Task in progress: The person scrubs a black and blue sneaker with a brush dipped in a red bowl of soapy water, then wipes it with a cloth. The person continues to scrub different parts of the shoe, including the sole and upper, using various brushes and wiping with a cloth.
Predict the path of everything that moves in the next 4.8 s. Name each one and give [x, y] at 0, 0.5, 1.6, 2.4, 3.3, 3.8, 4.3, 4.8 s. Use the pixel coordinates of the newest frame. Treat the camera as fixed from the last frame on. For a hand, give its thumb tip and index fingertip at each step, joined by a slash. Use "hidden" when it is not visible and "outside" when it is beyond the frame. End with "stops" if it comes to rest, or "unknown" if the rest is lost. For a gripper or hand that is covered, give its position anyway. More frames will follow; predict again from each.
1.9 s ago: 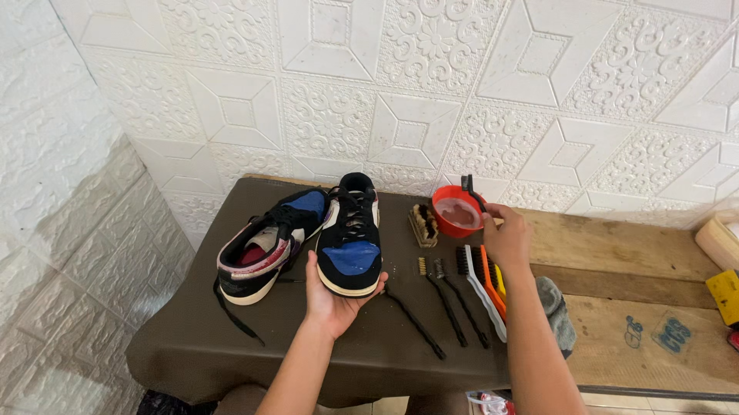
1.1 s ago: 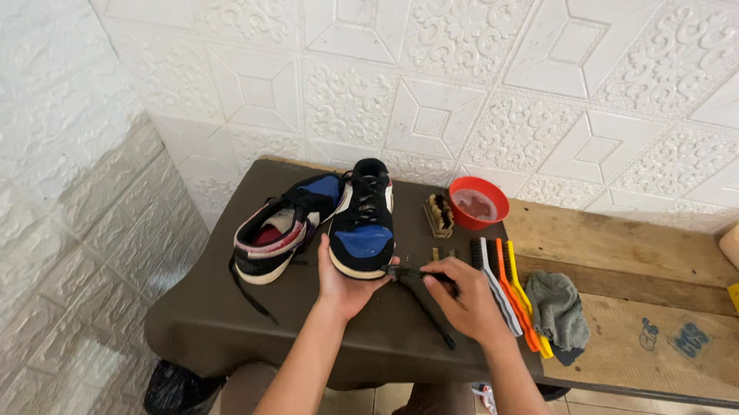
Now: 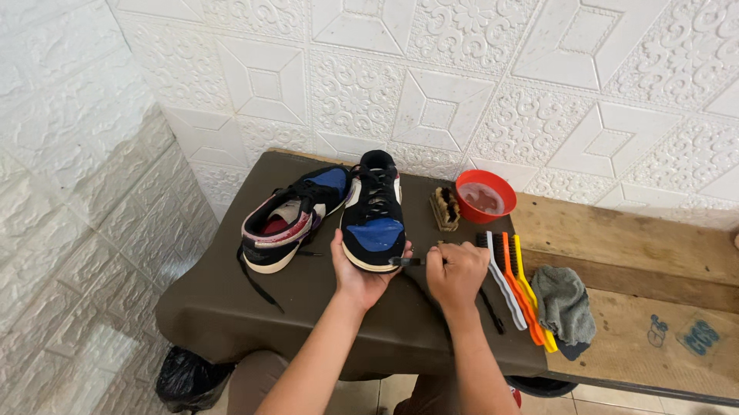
black and blue sneaker: [374, 213] [373, 212] [383, 207] [382, 208] [361, 182] [332, 190] [310, 196] [301, 199]
small black brush with pale bristles: [423, 262] [405, 265] [447, 265] [427, 269] [448, 261] [432, 264] [429, 259] [427, 258]
left hand: [336, 224]/[376, 224] [337, 227]/[373, 225] [352, 221]/[385, 217] [353, 229]/[384, 218] [349, 223]/[373, 194] [345, 240]/[361, 210] [341, 250]/[335, 224] [372, 252]/[325, 244]
right hand: [439, 250]/[440, 276] [415, 255]/[419, 273] [467, 257]/[458, 269] [445, 252]/[442, 272] [471, 250]/[464, 274] [453, 251]/[447, 271] [454, 248]/[444, 263] [451, 247]/[446, 264]

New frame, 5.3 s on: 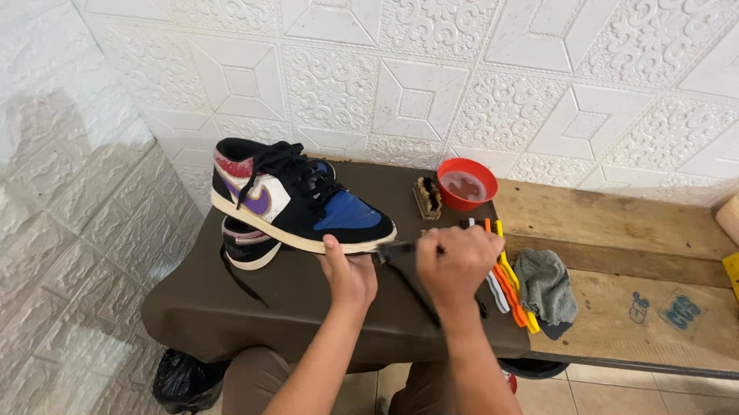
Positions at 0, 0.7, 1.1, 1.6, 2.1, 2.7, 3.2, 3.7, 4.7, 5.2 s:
black and blue sneaker: [299, 198] [335, 175] [348, 175] [350, 182] [361, 182] [366, 186] stops
small black brush with pale bristles: [412, 248] [422, 251] [441, 239] [427, 240] [415, 244] [416, 242] [415, 248] [431, 243] [430, 244] [421, 251]
left hand: [332, 238]/[310, 223] [328, 223]/[353, 191] [334, 216]/[365, 189] [320, 214]/[360, 190] [313, 209]/[375, 197] [312, 210]/[380, 205] [314, 214]/[377, 204] [325, 206]/[373, 191] [324, 213]/[376, 197] [322, 213]/[368, 199]
right hand: [438, 231]/[434, 247] [447, 234]/[437, 255] [463, 229]/[457, 250] [450, 229]/[443, 251] [439, 226]/[437, 256] [435, 224]/[435, 252] [436, 231]/[435, 258] [456, 230]/[445, 261] [449, 226]/[452, 257] [441, 233]/[443, 265]

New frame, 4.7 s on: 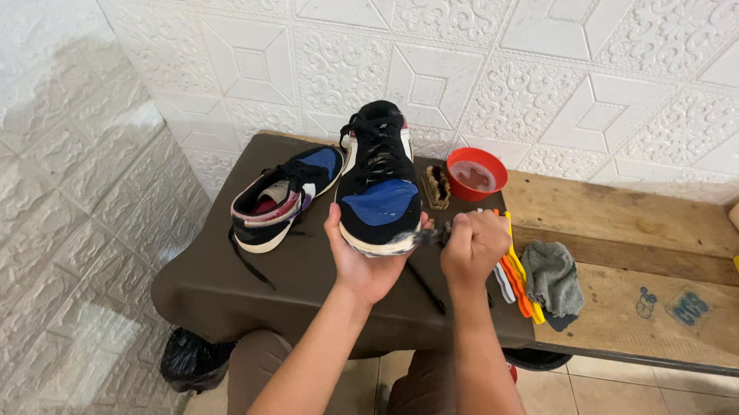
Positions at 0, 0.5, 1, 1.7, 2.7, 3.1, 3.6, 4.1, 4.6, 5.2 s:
black and blue sneaker: [379, 179] [374, 179] [359, 177] [315, 182] [359, 153] [359, 152] [361, 156] [365, 160] stops
small black brush with pale bristles: [440, 235] [431, 242] [423, 249] [425, 240] [498, 182] [487, 187] [471, 205] [453, 226] [400, 218] [403, 216]
left hand: [334, 200]/[386, 186] [332, 200]/[378, 188] [327, 210]/[361, 188] [360, 216]/[324, 208] [362, 180]/[346, 170] [362, 173]/[337, 174] [358, 174]/[341, 173] [333, 172]/[366, 162] [323, 178]/[369, 173] [320, 177]/[368, 170]
right hand: [460, 218]/[461, 249] [451, 224]/[452, 257] [442, 229]/[445, 265] [454, 226]/[442, 246] [504, 194]/[502, 184] [493, 197]/[490, 189] [516, 181]/[512, 178] [459, 198]/[461, 225] [411, 197]/[415, 228] [416, 202]/[419, 231]

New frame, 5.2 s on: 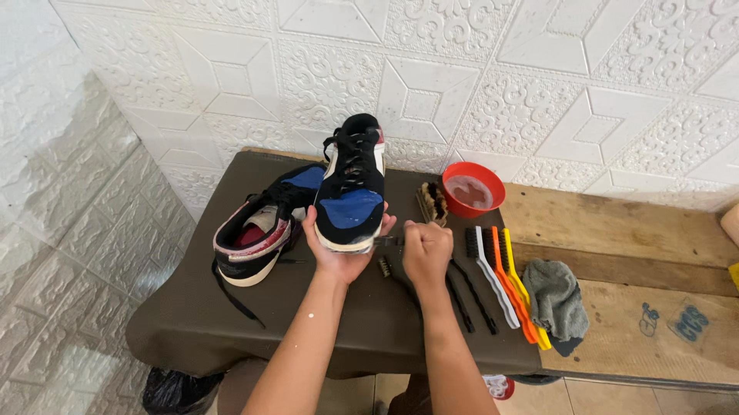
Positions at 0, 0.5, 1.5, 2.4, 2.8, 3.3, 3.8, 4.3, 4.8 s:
black and blue sneaker: [352, 184] [361, 193] [356, 207] [338, 202] [331, 195] [315, 198] [304, 204] [280, 211] [271, 213]
small black brush with pale bristles: [400, 241] [409, 260] [413, 279] [424, 268] [419, 275] [420, 273] [432, 265] [424, 266] [424, 267]
left hand: [310, 202]/[361, 191] [317, 216]/[360, 200] [313, 232]/[357, 213] [313, 235]/[335, 205] [316, 236]/[337, 205] [323, 240]/[330, 211] [352, 245]/[319, 219] [357, 250]/[311, 228] [358, 250]/[311, 229]
right hand: [413, 226]/[417, 258] [423, 239]/[426, 278] [428, 250]/[426, 292] [437, 249]/[443, 290] [438, 256]/[435, 297] [439, 258]/[433, 296] [452, 255]/[441, 290] [446, 252]/[433, 283] [445, 251]/[438, 290]

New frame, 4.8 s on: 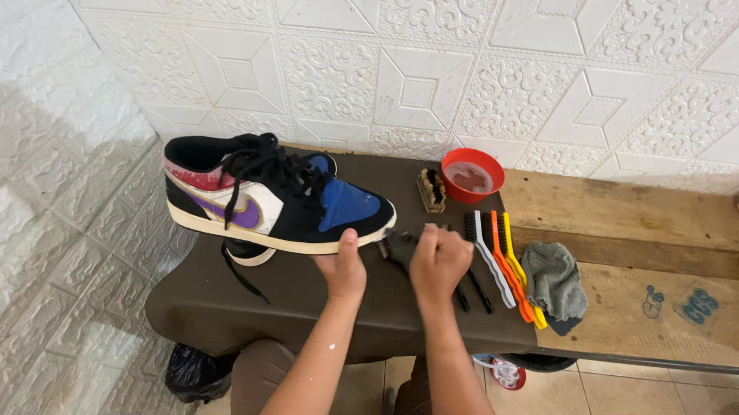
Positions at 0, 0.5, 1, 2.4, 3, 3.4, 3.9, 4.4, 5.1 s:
black and blue sneaker: [275, 196] [280, 196] [307, 188] [338, 186] [368, 176] [361, 181] stops
small black brush with pale bristles: [413, 240] [415, 241] [411, 250] [474, 264] [424, 243] stops
small black brush with brass bristles: [404, 271] [404, 271] [404, 271] [404, 271] [404, 271] [406, 254] [489, 183] [485, 178] [499, 166]
left hand: [357, 231]/[313, 211] [351, 230]/[308, 207] [322, 231]/[325, 195] [303, 209]/[340, 187] [332, 184]/[369, 177] [328, 192]/[361, 183] [325, 192]/[357, 182] [327, 188]/[360, 179] [328, 186]/[360, 180]
right hand: [437, 227]/[430, 264] [438, 234]/[432, 264] [439, 230]/[432, 268] [478, 281]/[481, 262] [427, 256]/[432, 245] [416, 270]/[418, 268] [502, 206]/[502, 199] [494, 195]/[489, 193] [513, 182]/[506, 178]

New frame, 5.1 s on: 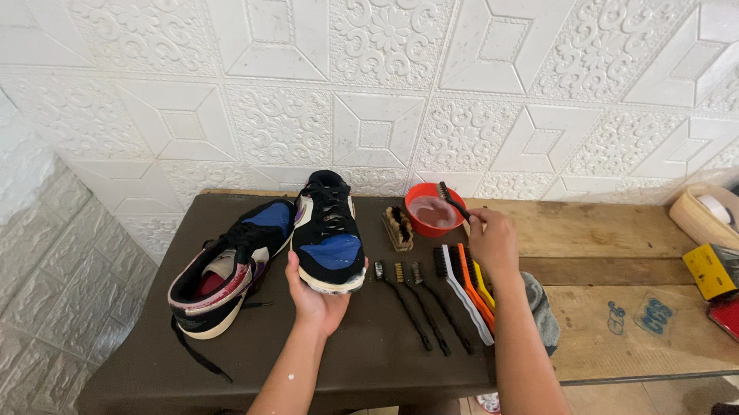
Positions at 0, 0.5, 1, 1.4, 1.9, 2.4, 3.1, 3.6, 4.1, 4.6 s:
black and blue sneaker: [327, 233] [327, 234] [322, 237] [316, 237] [316, 236] [317, 237] [316, 232] [317, 232] [314, 230] [312, 230]
small black brush with brass bristles: [462, 211] [453, 228] [409, 305] [372, 265] [360, 269] [360, 272] [357, 279] [369, 270] [362, 276] [357, 277]
left hand: [288, 244]/[323, 231] [287, 247]/[323, 233] [283, 256]/[333, 242] [274, 257]/[326, 242] [274, 261]/[318, 245] [278, 259]/[324, 248] [293, 245]/[319, 243] [293, 246]/[318, 243] stops
right hand: [475, 218]/[467, 213] [464, 231]/[457, 228] [414, 282]/[414, 317] [381, 249]/[396, 267] [369, 254]/[381, 270] [366, 252]/[378, 269] [371, 259]/[380, 279] [386, 255]/[390, 270] [380, 255]/[386, 275] [370, 259]/[377, 277]

